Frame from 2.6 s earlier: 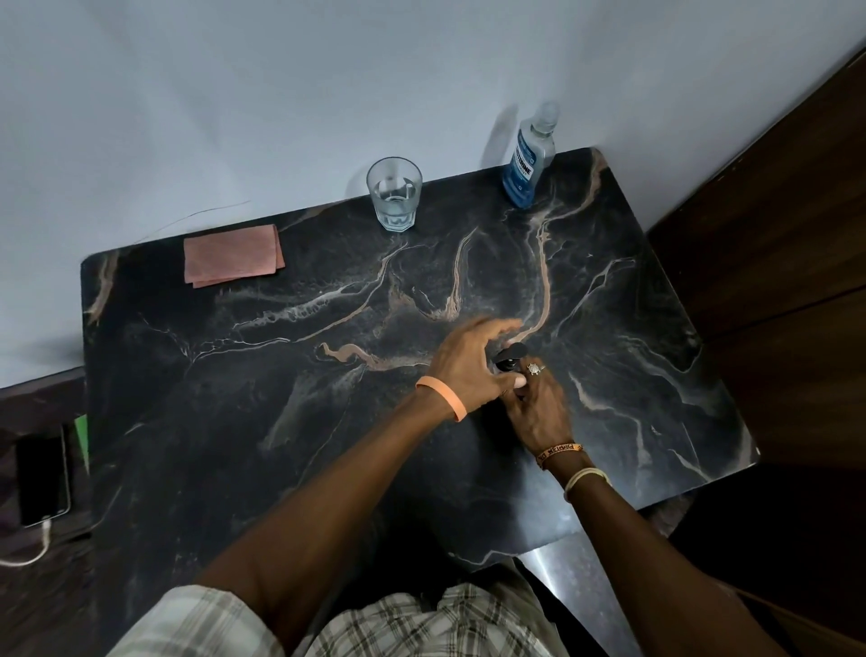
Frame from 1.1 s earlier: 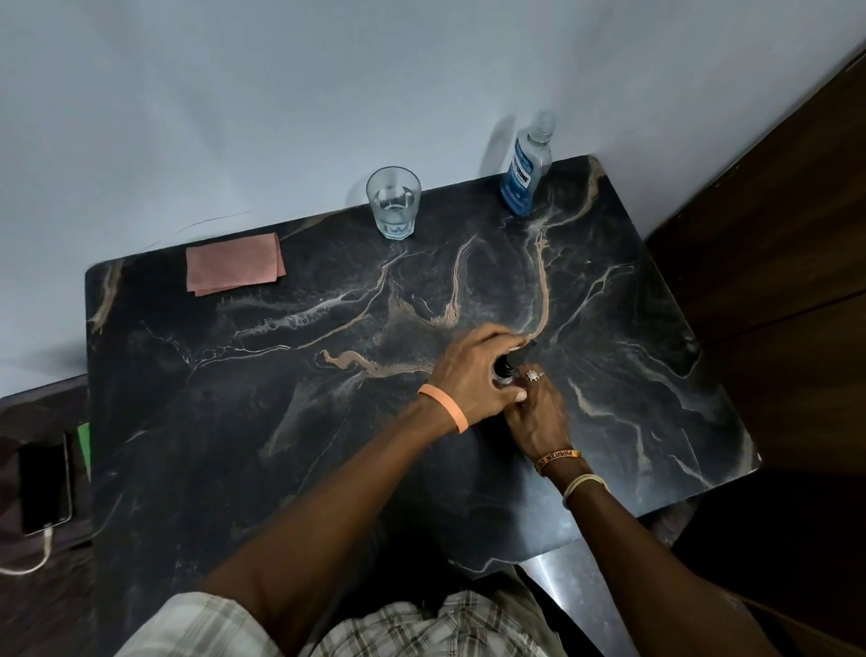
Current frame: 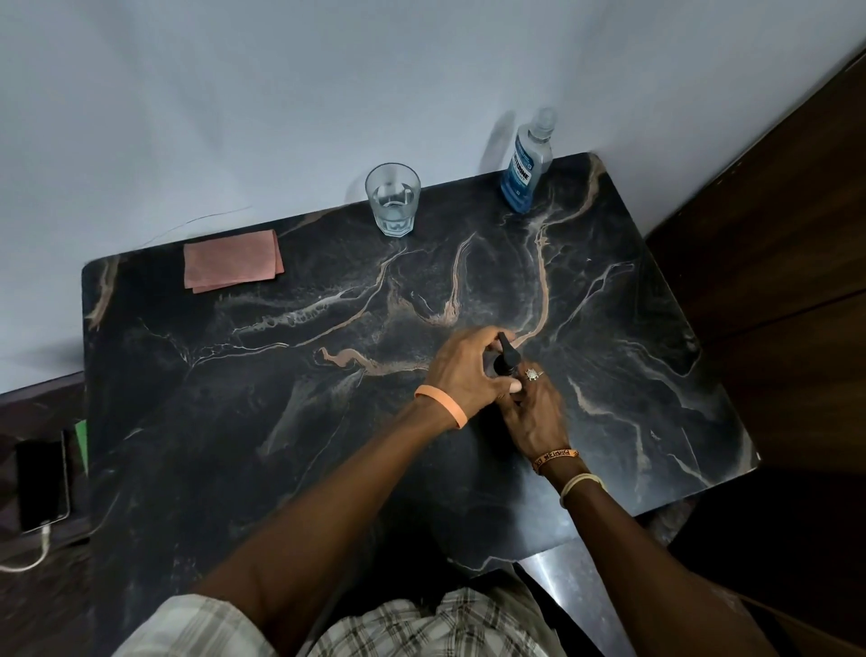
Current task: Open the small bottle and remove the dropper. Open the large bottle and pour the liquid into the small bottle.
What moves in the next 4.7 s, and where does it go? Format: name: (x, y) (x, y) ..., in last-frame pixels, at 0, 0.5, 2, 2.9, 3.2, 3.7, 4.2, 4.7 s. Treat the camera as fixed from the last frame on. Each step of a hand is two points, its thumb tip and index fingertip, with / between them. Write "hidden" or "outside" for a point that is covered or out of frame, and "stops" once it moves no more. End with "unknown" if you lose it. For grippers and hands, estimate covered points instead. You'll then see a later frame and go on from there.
black pump dropper with white tube: (506, 359) (505, 356) (354, 385) hidden hidden hidden (373, 396) (373, 396)
large blue mouthwash bottle: (525, 171) (525, 171) (525, 171) (525, 171) (525, 171) (528, 160) (672, 249) (679, 351)
translucent white bottle cap: (544, 122) (544, 122) (544, 122) (544, 122) (544, 122) (531, 129) (695, 228) (711, 334)
left hand: (517, 385)/(508, 334) (515, 383)/(510, 361) (367, 394)/(354, 381) (413, 285)/(354, 249) (499, 206)/(478, 159) (512, 190)/(508, 172) (636, 292)/(656, 252) (660, 392)/(675, 359)
right hand: (494, 380)/(502, 366) (493, 382)/(502, 364) (373, 409)/(345, 383) (468, 298)/(470, 262) (559, 183)/(608, 134) (517, 177)/(536, 143) (663, 262)/(686, 231) (671, 365)/(693, 337)

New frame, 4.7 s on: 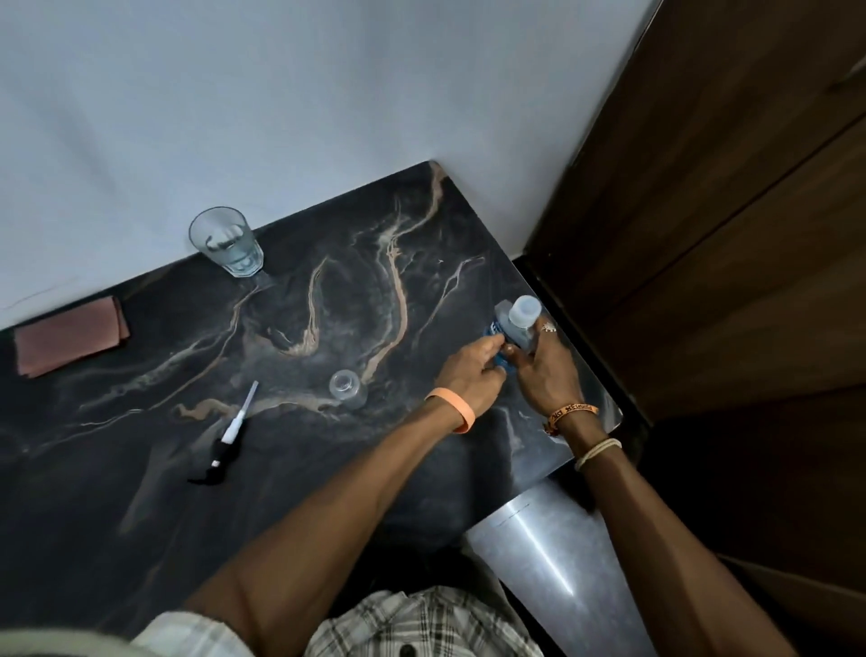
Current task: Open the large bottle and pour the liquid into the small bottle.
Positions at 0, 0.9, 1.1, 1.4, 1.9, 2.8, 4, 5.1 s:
large blue mouthwash bottle: (511, 332) (512, 345) (519, 352) (518, 348) (518, 350) (522, 354) hidden (519, 352)
left hand: (496, 375)/(508, 341) (510, 345)/(519, 306) (533, 336)/(536, 305) (520, 339)/(534, 301) (536, 347)/(533, 294) (527, 343)/(542, 299) (532, 348)/(542, 291) (519, 341)/(529, 300)
right hand: (505, 347)/(521, 316) (501, 348)/(517, 329) (506, 354)/(516, 336) (502, 346)/(519, 331) stops

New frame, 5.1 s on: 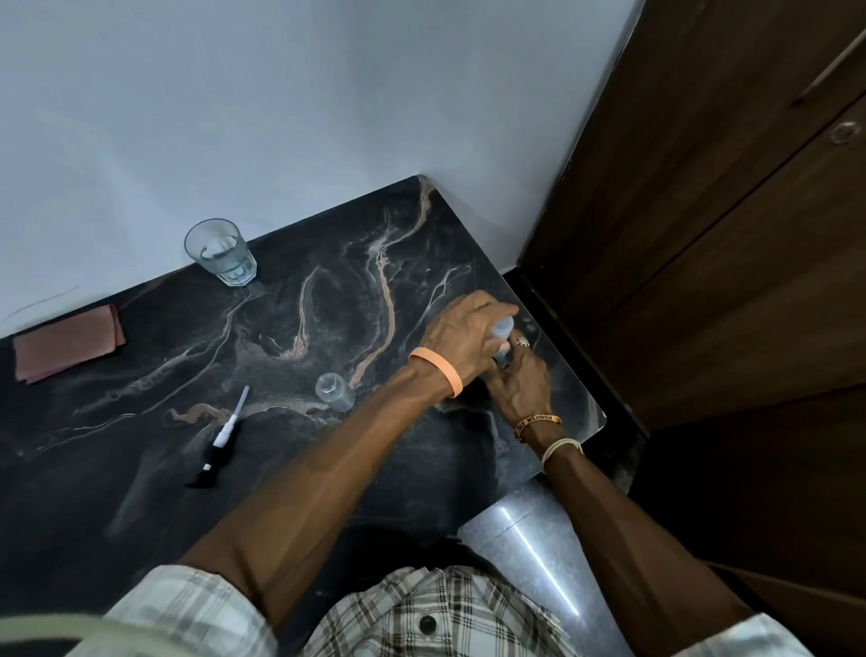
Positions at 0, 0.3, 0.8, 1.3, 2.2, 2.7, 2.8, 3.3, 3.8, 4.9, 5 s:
small clear plastic bottle: (334, 392) (334, 392) (334, 392) (334, 392) (334, 392) (334, 392) (334, 392) (334, 392) (334, 392) (316, 337) (309, 310)
large blue mouthwash bottle: (501, 355) (501, 357) (501, 354) (496, 348) (498, 349) (484, 343) stops
translucent white bottle cap: (502, 326) (501, 328) (501, 329) (502, 326) (493, 314) (435, 338) (419, 360) (360, 451) (357, 470) stops
left hand: (498, 343)/(508, 303) (498, 343)/(510, 304) (492, 345)/(511, 307) (504, 355)/(510, 292) (512, 327)/(495, 291) (453, 348)/(434, 314) (437, 372)/(416, 331) (374, 447)/(363, 449) (381, 473)/(349, 431) (341, 347)/(308, 329) (335, 321)/(300, 301)
right hand: (482, 351)/(498, 330) (485, 352)/(499, 332) (483, 352)/(500, 337) (486, 351)/(498, 326) (476, 353)/(498, 335) (474, 384)/(486, 340) (451, 392)/(453, 352) (371, 442)/(359, 440) (373, 454)/(375, 434) (335, 344)/(323, 313) (330, 320)/(317, 286)

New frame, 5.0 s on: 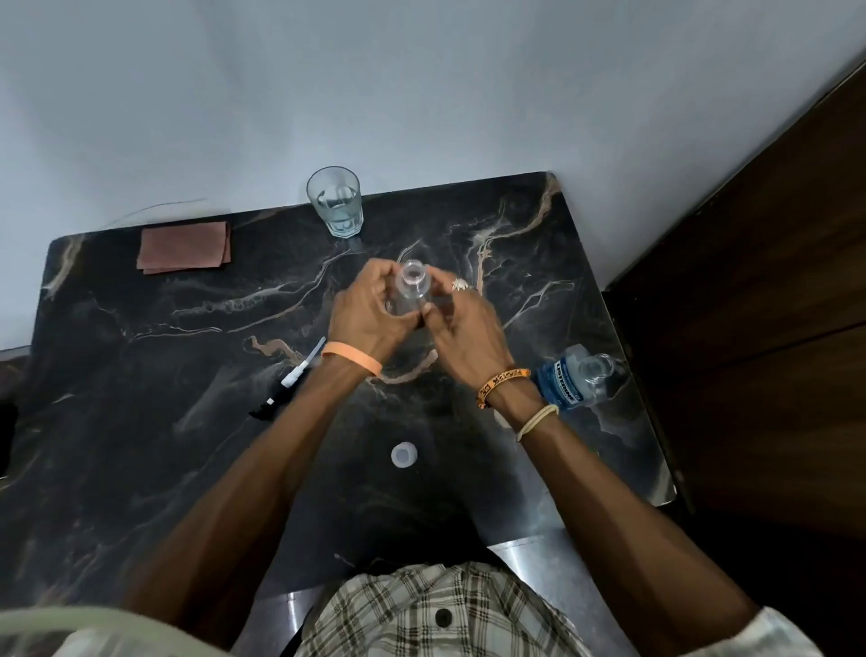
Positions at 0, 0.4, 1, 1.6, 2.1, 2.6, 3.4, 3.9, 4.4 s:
small clear plastic bottle: (411, 289) (419, 249) (410, 250) (396, 278) (298, 192) (200, 118) (193, 117) (204, 121) (202, 119)
large blue mouthwash bottle: (575, 378) (575, 378) (575, 378) (564, 372) (433, 222) (390, 4) outside outside outside
left hand: (434, 307)/(405, 277) (446, 275)/(413, 236) (438, 274)/(396, 237) (424, 305)/(387, 268) (336, 241)/(282, 177) (252, 183)/(166, 73) (233, 185)/(165, 69) (243, 183)/(179, 75) (243, 181)/(178, 75)
right hand: (429, 306)/(426, 267) (452, 271)/(460, 224) (561, 414)/(652, 356) (544, 383)/(568, 364) (406, 246)/(453, 171) (382, 68)/outside (411, 30)/outside (421, 10)/outside outside

